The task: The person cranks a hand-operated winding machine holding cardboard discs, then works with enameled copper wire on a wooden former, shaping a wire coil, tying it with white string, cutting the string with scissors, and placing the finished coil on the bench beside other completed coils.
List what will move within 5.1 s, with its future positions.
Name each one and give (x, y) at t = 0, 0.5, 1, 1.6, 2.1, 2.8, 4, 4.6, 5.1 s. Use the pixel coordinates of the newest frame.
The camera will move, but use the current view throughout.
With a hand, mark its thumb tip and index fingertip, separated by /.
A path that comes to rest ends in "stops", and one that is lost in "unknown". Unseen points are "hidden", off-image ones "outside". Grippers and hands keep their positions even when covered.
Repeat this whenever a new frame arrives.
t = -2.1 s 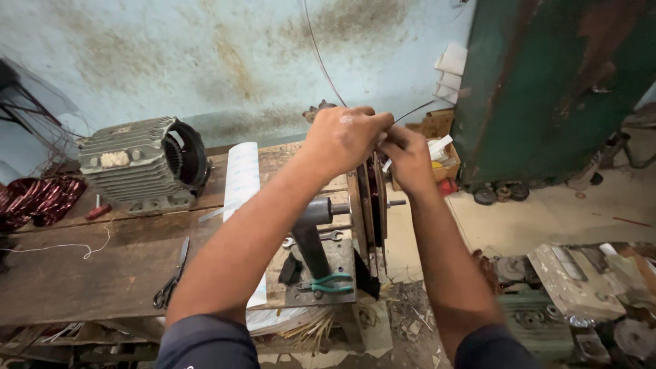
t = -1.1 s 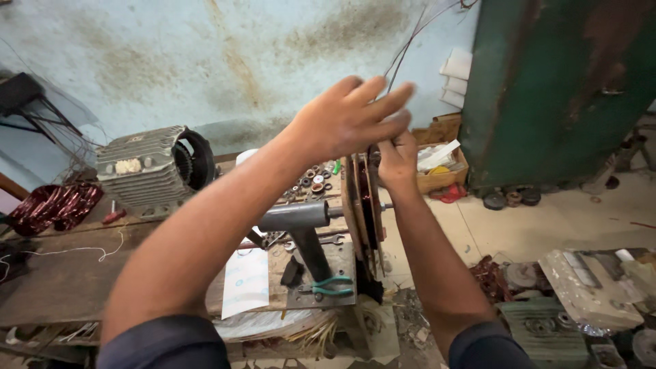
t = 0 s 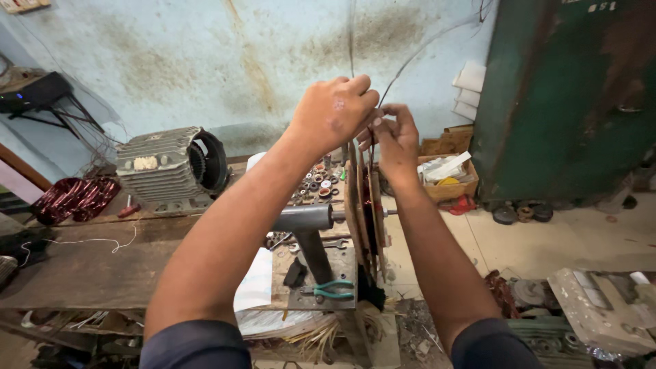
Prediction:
copper wire coil: (369, 195) (369, 192) (367, 180) (366, 169) (367, 171) hidden hidden hidden hidden
steel wrench: (326, 245) (326, 245) (326, 245) (326, 245) (326, 245) hidden hidden (423, 251) (378, 216)
left hand: (374, 116)/(367, 108) (384, 116)/(391, 112) (371, 92)/(371, 81) (363, 87)/(354, 78) (375, 83)/(378, 77) (302, 106)/(283, 68) (258, 235)/(274, 239) (251, 216)/(266, 212) (248, 203)/(262, 199)
right hand: (378, 121)/(379, 114) (372, 120)/(371, 117) (366, 112)/(360, 112) (367, 91)/(357, 98) (371, 78)/(369, 76) (406, 107)/(416, 83) (363, 258)/(361, 245) (465, 289)/(474, 271) (414, 201)/(417, 195)

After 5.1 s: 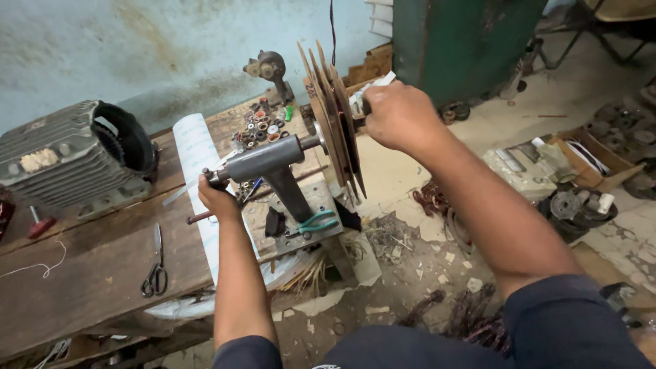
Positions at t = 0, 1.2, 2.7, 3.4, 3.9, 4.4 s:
steel wrench: (362, 121) (372, 178) hidden (380, 184) (351, 65) (386, 164)
left hand: (193, 173)/(208, 165) (191, 182)/(208, 185) (198, 192)/(215, 194) (201, 192)/(219, 196) (202, 190)/(218, 191) (200, 194)/(215, 196)
right hand: (375, 113)/(376, 107) (378, 203)/(381, 183) (341, 96)/(336, 81) (394, 219)/(398, 195) (356, 66)/(356, 55) (406, 201)/(398, 188)

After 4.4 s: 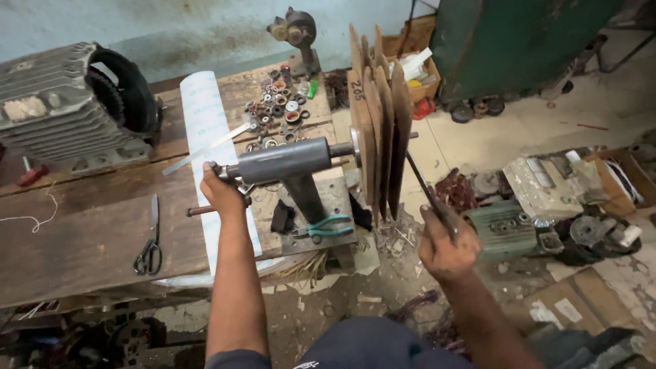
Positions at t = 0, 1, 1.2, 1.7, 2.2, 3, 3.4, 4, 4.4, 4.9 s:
cardboard plate with red-striped wooden block: (400, 128) (400, 128) (400, 128) (400, 128) (400, 128) (390, 111) stops
left hand: (203, 167)/(220, 169) (206, 166)/(221, 166) (211, 170)/(226, 171) (202, 175)/(219, 173) (404, 205)/(405, 153) (370, 186)/(373, 145) stops
right hand: (431, 220)/(427, 206) (413, 196)/(412, 182) (382, 184)/(380, 166) (343, 190)/(349, 166) (412, 161)/(409, 156) (398, 160)/(382, 139) (400, 157)/(385, 138) (397, 139)/(397, 127) (384, 144)/(384, 130) (379, 144)/(371, 134)

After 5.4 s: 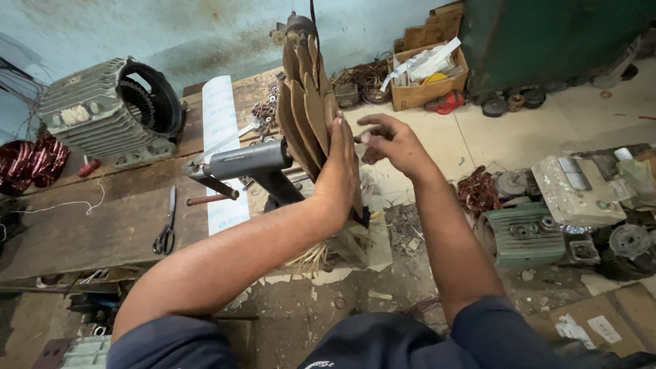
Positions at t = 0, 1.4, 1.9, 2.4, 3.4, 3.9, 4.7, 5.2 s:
copper wire coil: (325, 130) (325, 130) (325, 130) (325, 130) (323, 133) (331, 135) (326, 138) (383, 127)
wooden former stack with cardboard plates: (301, 119) (301, 119) (301, 119) (301, 119) (308, 121) (317, 127) (320, 138) (379, 118)
cardboard plate with red-striped wooden block: (329, 117) (331, 113) (335, 120) (334, 119) (335, 115) (349, 136) (348, 139) (407, 123)
small steel nut: (365, 138) (365, 137) (338, 176) (320, 202) (311, 199) stops
left hand: (341, 185)/(350, 144) (345, 181)/(348, 141) (346, 197)/(356, 147) (321, 180)/(347, 148) (353, 181)/(354, 146) (365, 202)/(333, 182) (361, 187)/(323, 179) (408, 179)/(369, 166)
right hand: (369, 137)/(363, 129) (371, 135)/(367, 132) (339, 209)/(341, 207) (325, 215)/(330, 217) (352, 135)/(337, 106) (362, 138)/(337, 110) (366, 133)/(343, 108) (426, 126)/(413, 93)

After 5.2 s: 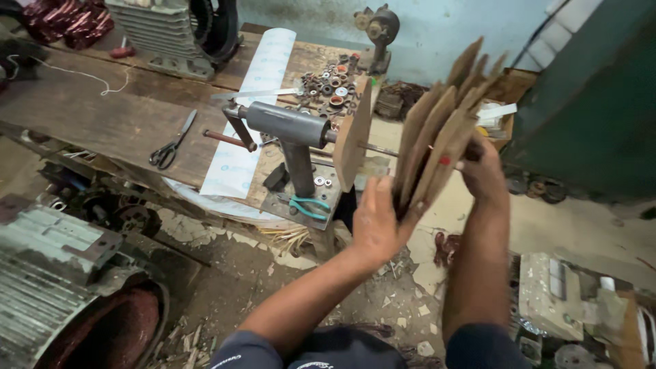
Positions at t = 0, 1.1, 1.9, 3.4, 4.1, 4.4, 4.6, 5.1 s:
copper wire coil: (430, 149) hidden hidden hidden (105, 112) (105, 112) (108, 111) (123, 127)
wooden former stack with cardboard plates: (425, 138) (170, 218) (130, 149) (137, 143) stops
cardboard plate with red-striped wooden block: (448, 156) (214, 201) (135, 137) (144, 141) (267, 169) (247, 155) (228, 140) (228, 140)
left hand: (419, 206)/(391, 177) (203, 233)/(179, 224) (140, 167)/(137, 173) (107, 157)/(110, 156) (258, 135)/(267, 126) (153, 138)/(174, 119) (107, 153)/(130, 118) (116, 165)/(137, 126)
right hand: (456, 166)/(458, 131) (228, 191)/(246, 167) (142, 134)/(160, 116) (223, 161)/(235, 152) (293, 239)/(306, 247) (236, 206)/(247, 199) (170, 160)/(187, 146) (172, 161)/(187, 146)

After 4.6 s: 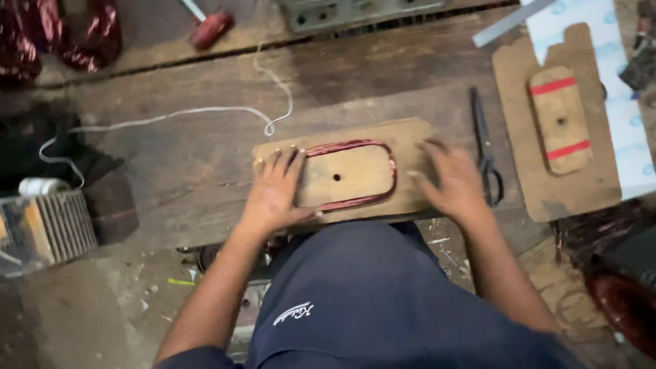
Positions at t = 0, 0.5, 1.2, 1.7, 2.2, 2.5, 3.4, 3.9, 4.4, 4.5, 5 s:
left hand: (319, 211)/(305, 148) (332, 215)/(315, 151) (320, 179)/(318, 155) (311, 170)/(308, 158) (324, 162)/(324, 142) (325, 159)/(333, 140) (326, 156)/(334, 144) (334, 154)/(335, 143) (333, 153)/(338, 141) stops
right hand: (416, 176)/(426, 146) (385, 168)/(387, 137) (387, 168)/(384, 148) (384, 157)/(381, 141) (365, 153)/(366, 136) (355, 154)/(358, 139) (388, 164)/(407, 128) (403, 156)/(416, 145) (403, 152)/(418, 151) (400, 154)/(419, 151) (351, 154)/(350, 127)

